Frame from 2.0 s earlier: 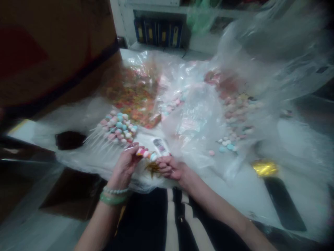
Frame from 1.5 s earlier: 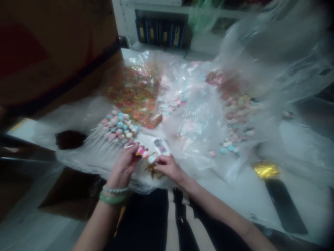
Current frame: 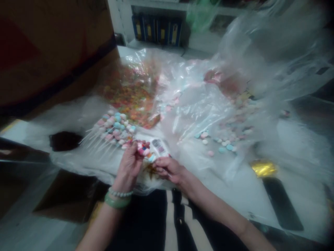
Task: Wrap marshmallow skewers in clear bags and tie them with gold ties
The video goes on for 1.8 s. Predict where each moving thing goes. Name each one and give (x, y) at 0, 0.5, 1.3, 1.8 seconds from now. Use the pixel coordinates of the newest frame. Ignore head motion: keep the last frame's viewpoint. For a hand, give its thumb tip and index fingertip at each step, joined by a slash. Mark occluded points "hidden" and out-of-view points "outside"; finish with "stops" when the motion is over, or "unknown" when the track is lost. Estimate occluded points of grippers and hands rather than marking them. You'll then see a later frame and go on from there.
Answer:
left hand: (138, 140)/(138, 142) (140, 140)/(141, 144) (140, 138)/(142, 143) (143, 140)/(146, 145)
right hand: (154, 165)/(155, 167) (152, 166)/(152, 167) (150, 163)/(152, 164) (151, 158)/(152, 160)

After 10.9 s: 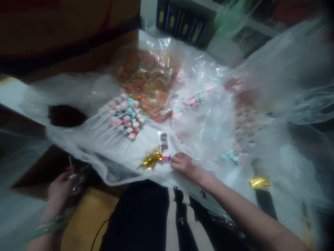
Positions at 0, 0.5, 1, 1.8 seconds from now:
pastel marshmallow skewer: (76, 184) (70, 181) hidden hidden
clear bag with printed label: (78, 183) (76, 175) hidden hidden
left hand: (82, 173)/(75, 173) (75, 179)/(76, 177) (103, 158)/(100, 153) (162, 150)/(160, 147)
right hand: (171, 165)/(173, 171) (179, 158)/(171, 157) (171, 152)/(164, 150) (173, 145)/(167, 145)

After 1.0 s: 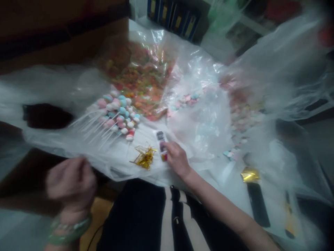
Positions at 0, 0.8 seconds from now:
left hand: (93, 162)/(88, 157) (158, 151)/(156, 147)
right hand: (166, 152)/(160, 150) (169, 144)/(163, 145)

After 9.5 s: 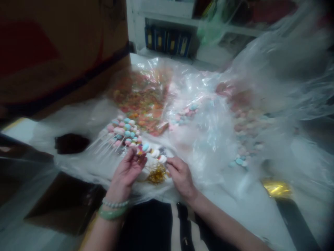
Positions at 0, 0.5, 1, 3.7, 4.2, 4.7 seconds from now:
clear bag with printed label: (138, 151) (139, 150) (139, 150) (142, 156) (145, 153) (146, 156)
pastel marshmallow skewer: (156, 154) (156, 152) (157, 152) (154, 161) (155, 159) (155, 163)
left hand: (133, 149)/(135, 149) (132, 151)/(134, 149) (132, 150)/(135, 149) (136, 149)/(136, 148) (146, 151)/(145, 148) (146, 151)/(148, 152)
right hand: (167, 164)/(162, 165) (168, 163)/(164, 165) (170, 163)/(165, 162) (172, 170)/(162, 165) (167, 168)/(163, 173) (165, 174)/(166, 174)

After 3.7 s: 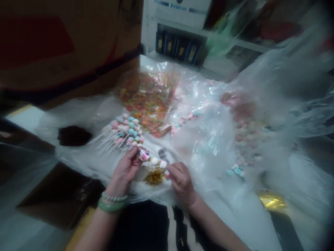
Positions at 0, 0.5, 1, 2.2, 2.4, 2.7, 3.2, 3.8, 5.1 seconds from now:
clear bag with printed label: (143, 155) (147, 153) (148, 156) (152, 158) (153, 158) (149, 159) (148, 155) (151, 153) (155, 146)
pastel marshmallow skewer: (155, 161) (156, 160) (156, 163) (160, 166) (160, 167) (156, 167) (157, 163) (159, 161) (161, 155)
left hand: (138, 148)/(138, 147) (147, 151)/(147, 148) (148, 151)/(150, 152) (149, 149)/(157, 153) (151, 152)/(158, 155) (150, 153)/(151, 150) (147, 149)/(152, 152) (152, 151)/(153, 145) (152, 150)/(153, 144)
right hand: (171, 172)/(163, 166) (167, 170)/(162, 174) (165, 176)/(165, 175) (168, 181)/(169, 182) (167, 184)/(170, 182) (166, 186)/(164, 182) (168, 178)/(169, 177) (169, 179)/(170, 179) (168, 172)/(167, 172)

